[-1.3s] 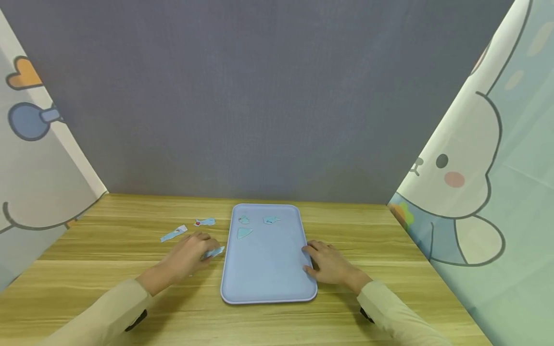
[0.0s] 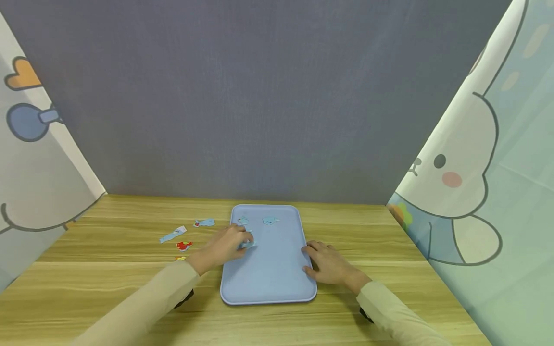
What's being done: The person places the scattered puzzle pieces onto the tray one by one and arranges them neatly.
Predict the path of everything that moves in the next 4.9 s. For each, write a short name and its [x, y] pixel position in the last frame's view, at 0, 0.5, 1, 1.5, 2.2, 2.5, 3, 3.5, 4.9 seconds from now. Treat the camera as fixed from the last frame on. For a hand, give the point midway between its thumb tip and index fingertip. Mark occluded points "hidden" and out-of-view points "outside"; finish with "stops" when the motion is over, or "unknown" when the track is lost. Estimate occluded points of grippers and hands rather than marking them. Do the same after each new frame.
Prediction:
small light blue puzzle piece: [248, 245] [259, 240] [268, 231] stops
left hand: [245, 251] [257, 244] [266, 239] [271, 233] [271, 234] [273, 235] [270, 233] [262, 239] [218, 252]

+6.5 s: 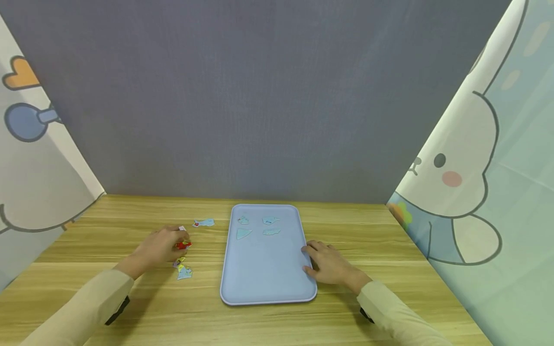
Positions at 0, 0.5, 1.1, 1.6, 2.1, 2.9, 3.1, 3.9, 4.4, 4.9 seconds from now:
red puzzle piece: [183, 245] [184, 245] [183, 245] [183, 246] [184, 245] [200, 247] [204, 248] [229, 250] [241, 251] [241, 250]
left hand: [180, 253] [180, 253] [179, 254] [179, 255] [180, 253] [197, 254] [201, 255] [227, 257] [238, 258] [241, 258]

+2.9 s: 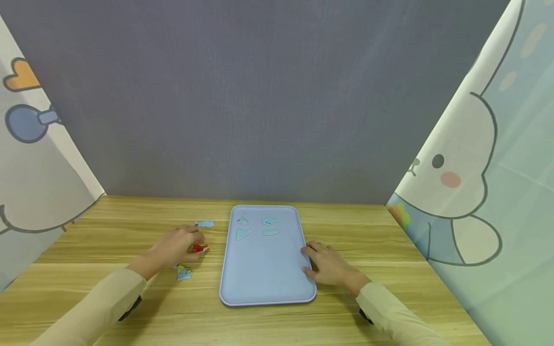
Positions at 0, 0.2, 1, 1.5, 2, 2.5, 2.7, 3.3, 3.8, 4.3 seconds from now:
red puzzle piece: [199, 248] [204, 249] [228, 250] [240, 251] stops
left hand: [196, 255] [201, 255] [226, 258] [238, 259] [240, 259] [240, 258] [240, 258] [231, 260] [215, 264] [196, 268]

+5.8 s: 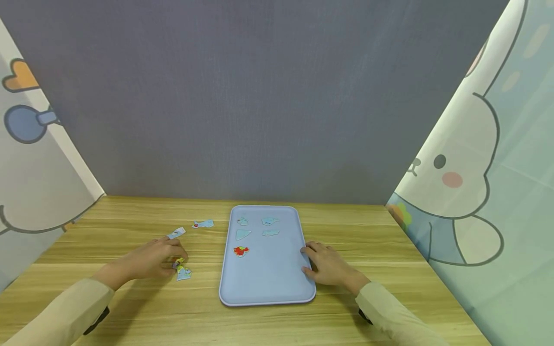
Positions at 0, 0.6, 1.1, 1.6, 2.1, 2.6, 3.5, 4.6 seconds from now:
yellow and blue puzzle piece: [182, 269] [181, 271] [183, 272] [183, 271] [183, 269] [188, 265] [211, 258] [244, 254]
left hand: [173, 273] [173, 272] [171, 271] [170, 273] [170, 272] [173, 268] [198, 261] [232, 257]

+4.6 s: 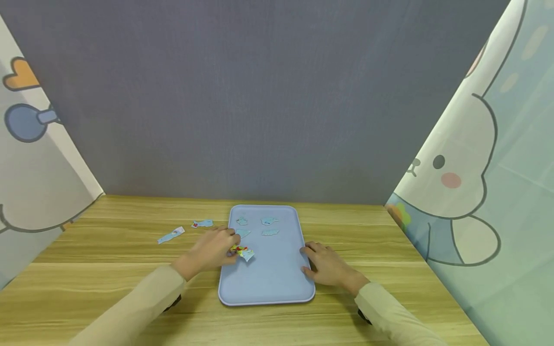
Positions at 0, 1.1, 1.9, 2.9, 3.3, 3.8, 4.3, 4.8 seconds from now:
yellow and blue puzzle piece: [243, 253] [270, 247] stops
left hand: [231, 256] [257, 251] [261, 252] [261, 250] [248, 246] [228, 236] [209, 229] [197, 228]

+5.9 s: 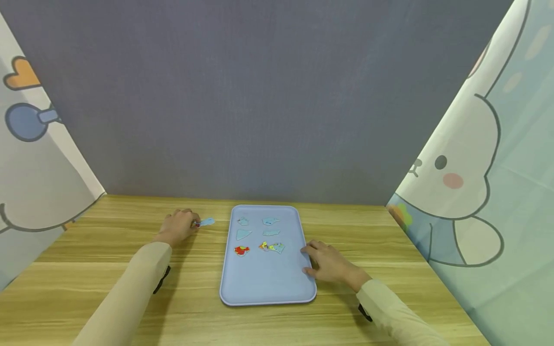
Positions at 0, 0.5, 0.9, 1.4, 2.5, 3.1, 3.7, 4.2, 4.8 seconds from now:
blue puzzle piece with purple spot: [205, 222] [205, 222] [205, 222] [205, 223] [210, 230] [215, 236] [225, 250] [237, 260] [245, 269]
left hand: [193, 231] [192, 232] [193, 232] [193, 233] [197, 237] [201, 244] [212, 258] [223, 266] [232, 276]

